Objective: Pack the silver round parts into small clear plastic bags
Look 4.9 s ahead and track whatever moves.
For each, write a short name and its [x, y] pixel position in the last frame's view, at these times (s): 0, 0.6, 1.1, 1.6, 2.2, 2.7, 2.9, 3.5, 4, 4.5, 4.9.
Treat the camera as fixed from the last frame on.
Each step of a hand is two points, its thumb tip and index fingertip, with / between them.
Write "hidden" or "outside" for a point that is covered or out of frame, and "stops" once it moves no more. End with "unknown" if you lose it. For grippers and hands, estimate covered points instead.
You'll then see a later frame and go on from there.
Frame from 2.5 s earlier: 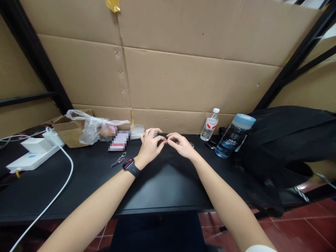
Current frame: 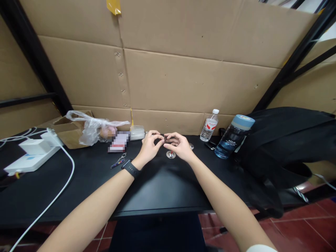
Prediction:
silver round disc: [171, 155] [171, 155] [171, 155] [169, 155] [166, 143] [165, 143] [167, 143] [173, 140] [176, 138] [183, 142] [183, 143]
silver round disc: [165, 140] [167, 142] [169, 147] [163, 149] [165, 143] [164, 143] [166, 143] [172, 140] [175, 138] [183, 142] [182, 144]
small clear plastic bag: hidden hidden hidden hidden hidden hidden hidden hidden [143, 129] [176, 153] [172, 150]
small red plastic piece: [171, 153] [171, 153] [171, 153] [170, 152] [168, 143] [168, 143] [170, 143] [176, 141] [179, 139] [186, 142] [185, 142]
small red plastic piece: [163, 141] [166, 142] [163, 146] [161, 149] [162, 143] [162, 144] [164, 144] [169, 143] [172, 140] hidden hidden
left hand: [163, 140]/[163, 140] [165, 141]/[165, 142] [168, 149]/[168, 147] [162, 146]/[163, 149] [164, 142]/[164, 142] [164, 142]/[164, 143] [159, 141]/[159, 142] [133, 136]/[133, 137] [142, 132]/[141, 132] [172, 161]/[172, 161] [174, 164]/[176, 158]
right hand: [165, 146]/[168, 140] [168, 142]/[167, 144] [168, 146]/[169, 148] [172, 155]/[172, 154] [167, 143]/[168, 143] [164, 149]/[163, 136] [166, 148]/[165, 137] [171, 146]/[170, 136] [174, 143]/[174, 133] [181, 148]/[178, 139] [181, 149]/[181, 143]

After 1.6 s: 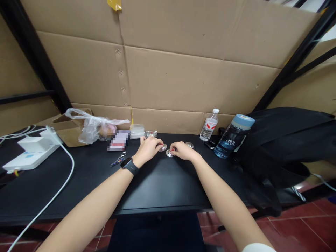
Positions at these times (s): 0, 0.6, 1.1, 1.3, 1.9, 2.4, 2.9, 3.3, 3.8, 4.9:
silver round disc: [170, 153] [166, 142] [166, 142] [168, 141] [173, 139] [176, 137] [184, 140] [183, 142] [182, 150] hidden
silver round disc: [163, 148] [165, 142] [165, 142] [167, 141] [172, 139] [175, 137] [183, 141] [183, 143] [182, 151] hidden
small clear plastic bag: hidden hidden hidden hidden hidden [144, 127] [177, 152] [172, 148] [172, 148] [175, 150]
small red plastic piece: [171, 151] [169, 142] [168, 142] [170, 142] [176, 140] [179, 138] [186, 141] [185, 141] [183, 149] hidden
small red plastic piece: [161, 148] [163, 142] [163, 142] [164, 143] [169, 141] [173, 139] hidden hidden hidden hidden
left hand: [163, 145]/[163, 147] [164, 141]/[164, 141] [164, 141]/[164, 142] [159, 139]/[160, 141] [134, 135]/[134, 136] [142, 131]/[141, 130] [172, 159]/[172, 159] [174, 163]/[177, 157] [172, 164]/[179, 160] [168, 153]/[169, 151]
right hand: [172, 153]/[172, 153] [167, 142]/[169, 142] [165, 148]/[164, 135] [166, 147]/[166, 136] [171, 145]/[170, 134] [175, 142]/[174, 132] [181, 147]/[178, 138] [182, 148]/[181, 142] [181, 160]/[181, 155] [180, 151]/[176, 147]

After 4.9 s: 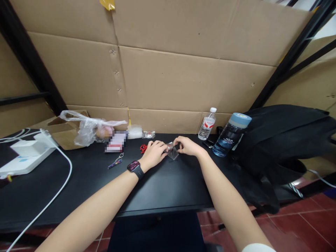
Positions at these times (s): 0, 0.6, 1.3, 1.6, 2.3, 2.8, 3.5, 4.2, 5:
small clear plastic bag: [173, 150] [169, 146] [169, 149] [169, 151] [170, 155] [166, 148] [161, 135] stops
left hand: [166, 153]/[167, 152] [162, 149]/[163, 143] [165, 153]/[166, 152] [163, 148]/[164, 150] [164, 155]/[164, 147] [148, 140]/[151, 140] [144, 146]/[143, 148] [150, 145]/[151, 145] [159, 141]/[159, 143]
right hand: [178, 151]/[174, 147] [175, 149]/[174, 140] [174, 151]/[171, 150] [172, 149]/[171, 148] [172, 154]/[171, 149] [170, 155]/[167, 149] [171, 142]/[168, 137] [187, 149]/[184, 140] [187, 148]/[184, 142]

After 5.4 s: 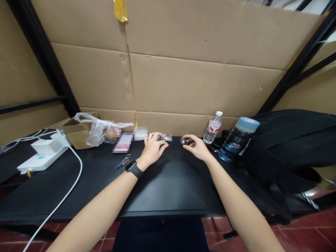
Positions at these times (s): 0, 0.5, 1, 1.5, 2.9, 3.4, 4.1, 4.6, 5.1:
silver round disc: [185, 141] [171, 145] [170, 145] [172, 146] [173, 160] stops
silver round disc: hidden hidden hidden hidden hidden [192, 147] [192, 148] [192, 148] [175, 143]
small clear plastic bag: hidden hidden hidden hidden [149, 130] [169, 143] stops
small red plastic piece: [169, 145] [169, 145] [169, 145] hidden [173, 159] stops
left hand: [167, 145]/[167, 146] [168, 146]/[169, 146] [167, 146]/[169, 146] [169, 144]/[170, 144] [146, 134]/[146, 135] [164, 149]/[168, 148] [143, 146]/[150, 144] [145, 147]/[146, 148] [163, 142]/[163, 143]
right hand: [184, 146]/[183, 138] [171, 153]/[171, 141] [170, 152]/[172, 146] [174, 147]/[174, 150] [179, 153]/[178, 151] [188, 150]/[186, 147] [192, 151]/[190, 146] [193, 150]/[190, 145] [175, 149]/[177, 137]

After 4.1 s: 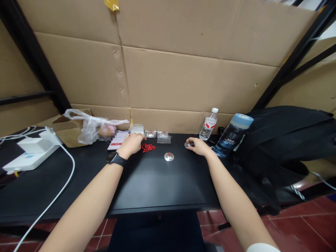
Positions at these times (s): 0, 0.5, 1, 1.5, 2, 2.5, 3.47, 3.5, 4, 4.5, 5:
silver round disc: [169, 157] [169, 157] [169, 157] [169, 157] [169, 157] [169, 157] [169, 157] [169, 157] [168, 156] [168, 144] [169, 145]
silver round disc: [188, 145] [188, 145] [171, 140] [167, 140] [168, 140] [167, 140] [167, 148] [167, 148] [162, 149] [166, 144] [168, 145]
small red plastic piece: [170, 155] [170, 155] [170, 155] [170, 155] [170, 155] [170, 155] [169, 154] [169, 154] [169, 154] [170, 144] [172, 145]
small red plastic piece: hidden hidden [158, 139] [166, 141] [166, 141] [166, 141] [166, 149] [166, 149] [160, 149] [164, 144] [166, 146]
left hand: [139, 144]/[146, 141] [141, 144]/[142, 145] [159, 139]/[159, 140] [165, 142]/[165, 143] [165, 140]/[167, 140] [166, 141]/[166, 141] [169, 152]/[167, 152] [169, 152]/[167, 152] [162, 147]/[163, 149] [166, 143]/[166, 144] [166, 146]/[167, 148]
right hand: [189, 148]/[186, 143] [189, 146]/[187, 141] [171, 145]/[173, 134] [167, 148]/[170, 136] [167, 147]/[171, 137] [167, 148]/[172, 140] [170, 147]/[168, 148] [170, 147]/[168, 148] [169, 155]/[168, 155] [169, 144]/[170, 144] [168, 150]/[167, 141]

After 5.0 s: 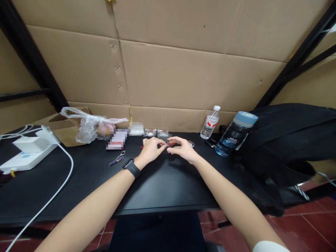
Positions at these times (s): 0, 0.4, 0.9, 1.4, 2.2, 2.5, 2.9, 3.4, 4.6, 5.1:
silver round disc: [169, 144] [182, 140] [186, 146] [182, 153] [173, 150] hidden hidden hidden hidden hidden
silver round disc: [168, 144] [181, 140] [186, 147] [181, 153] [173, 151] hidden hidden hidden hidden hidden
small clear plastic bag: [164, 138] [165, 140] [175, 148] [171, 148] [171, 148] [171, 149] [173, 149] [171, 145] [169, 148] [176, 134]
small red plastic piece: [172, 144] [185, 139] [186, 145] [182, 151] hidden hidden hidden hidden hidden hidden
small red plastic piece: [166, 145] [179, 142] hidden hidden hidden hidden hidden hidden hidden hidden
left hand: [166, 145]/[167, 147] [164, 150]/[166, 147] [172, 162]/[173, 159] [172, 164]/[177, 158] [170, 165]/[177, 159] [168, 162]/[174, 159] [167, 151]/[167, 151] [164, 148]/[165, 139] [166, 147]/[166, 144] [145, 135]/[148, 135]
right hand: [168, 149]/[168, 140] [182, 145]/[181, 137] [184, 155]/[183, 145] [182, 161]/[182, 155] [176, 152]/[178, 149] [172, 148]/[174, 144] [179, 154]/[176, 148] [177, 149]/[174, 143] [173, 153]/[169, 149] [177, 140]/[174, 134]

